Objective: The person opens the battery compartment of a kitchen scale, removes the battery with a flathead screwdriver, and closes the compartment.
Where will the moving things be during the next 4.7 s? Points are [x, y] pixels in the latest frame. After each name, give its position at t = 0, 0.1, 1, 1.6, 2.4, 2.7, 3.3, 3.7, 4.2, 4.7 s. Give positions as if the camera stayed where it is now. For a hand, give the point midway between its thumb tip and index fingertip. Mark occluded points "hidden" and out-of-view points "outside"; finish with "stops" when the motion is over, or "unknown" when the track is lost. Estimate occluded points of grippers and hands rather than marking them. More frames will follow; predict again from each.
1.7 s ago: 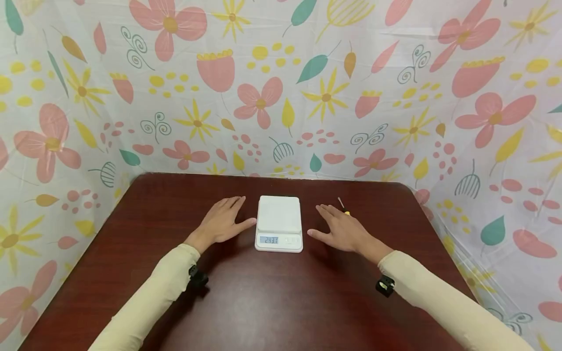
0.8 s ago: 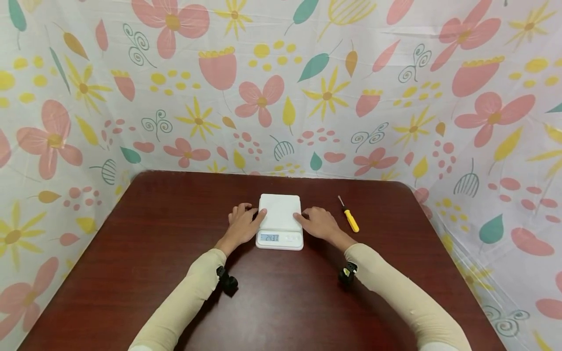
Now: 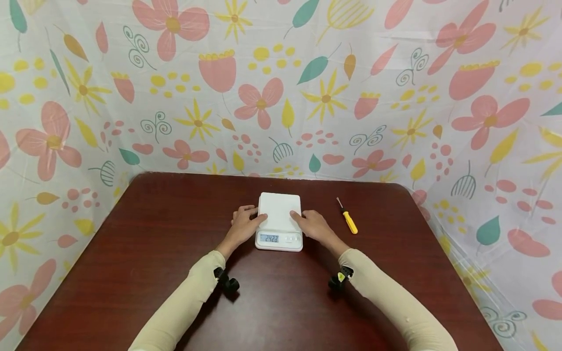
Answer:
white kitchen scale: [279, 221] [280, 221] [281, 217] [279, 218] [281, 208] [283, 206] [283, 211] [280, 219] [281, 222] [281, 226]
right hand: [304, 217] [305, 217] [309, 211] [309, 217] [311, 211] [312, 213] [312, 219] [311, 221] [316, 221] [312, 224]

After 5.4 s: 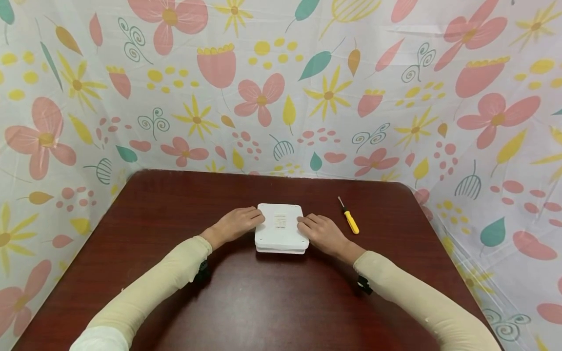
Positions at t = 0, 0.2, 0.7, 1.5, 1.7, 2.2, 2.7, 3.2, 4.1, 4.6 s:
small white battery cover: hidden hidden [265, 229] [265, 229] [265, 229] [265, 229] [265, 229] [268, 230] [279, 231] [283, 231]
left hand: [270, 221] [268, 225] [267, 229] [267, 199] [270, 198] [274, 202] [273, 202] [266, 205] [261, 226] [264, 235]
right hand: [312, 225] [313, 225] [310, 229] [317, 235] [319, 243] [311, 256] [310, 257] [320, 244] [323, 210] [318, 205]

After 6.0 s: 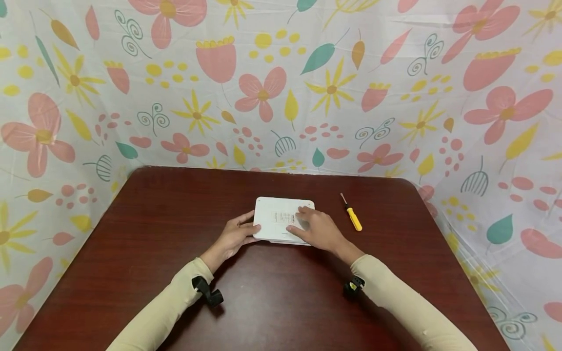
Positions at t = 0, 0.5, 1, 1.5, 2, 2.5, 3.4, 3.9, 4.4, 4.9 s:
small white battery cover: [284, 229] [283, 229] [284, 229] [284, 230] [284, 230] [284, 225] [347, 200] [363, 209] stops
right hand: [301, 221] [298, 225] [299, 227] [299, 229] [293, 231] [293, 225] [363, 197] [378, 204] [381, 207] [368, 210]

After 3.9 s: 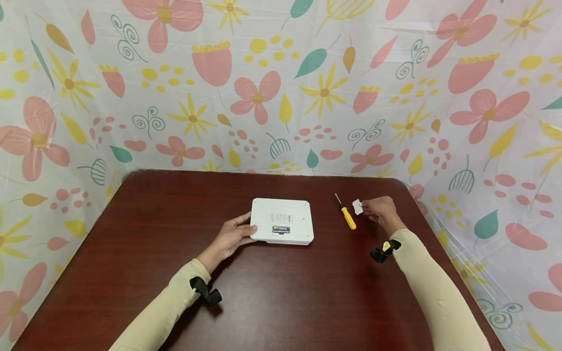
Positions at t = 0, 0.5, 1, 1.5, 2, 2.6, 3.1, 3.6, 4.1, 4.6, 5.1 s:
yellow-handled screwdriver: [346, 213] [346, 213] [346, 213] [345, 211] [341, 206] [311, 220] [306, 222] [300, 221] [299, 220] [315, 224] [316, 228]
right hand: [371, 203] [374, 206] [361, 209] [357, 218] [353, 209] [322, 222] [320, 226] [313, 220] [313, 221] [326, 225] [326, 229]

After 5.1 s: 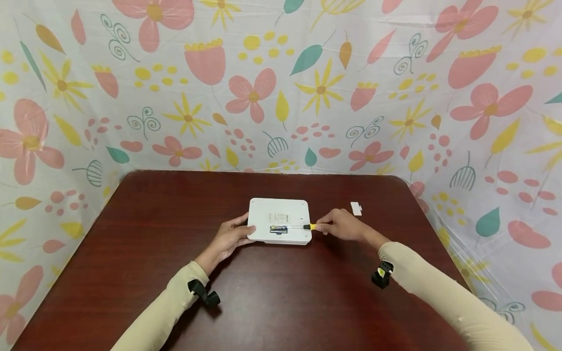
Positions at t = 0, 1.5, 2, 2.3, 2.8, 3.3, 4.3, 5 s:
yellow-handled screwdriver: [313, 227] [309, 226] [304, 225] [300, 224] [310, 223] [313, 227] [309, 229] [330, 211]
right hand: [324, 228] [318, 226] [320, 226] [315, 226] [319, 223] [322, 228] [320, 227] [339, 216]

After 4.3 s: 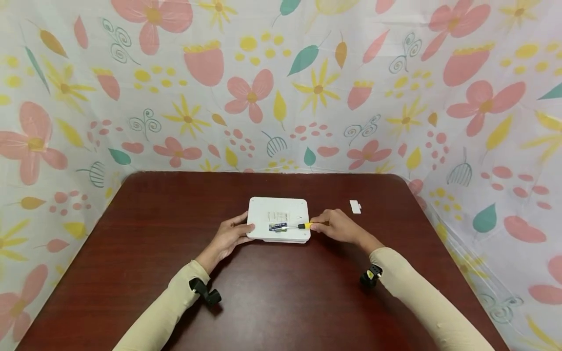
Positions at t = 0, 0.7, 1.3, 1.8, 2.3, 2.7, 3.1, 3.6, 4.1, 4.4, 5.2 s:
yellow-handled screwdriver: [308, 226] [328, 209] [347, 215] stops
small blue battery: [278, 225] [278, 225] [278, 225] [278, 225] [278, 225] [278, 225] [278, 225] [278, 225] [277, 225] [278, 225] [315, 205]
right hand: [320, 225] [338, 213] [355, 220] [356, 220] [355, 220] [345, 204] [303, 216] [292, 227] [292, 227] [292, 227] [327, 206]

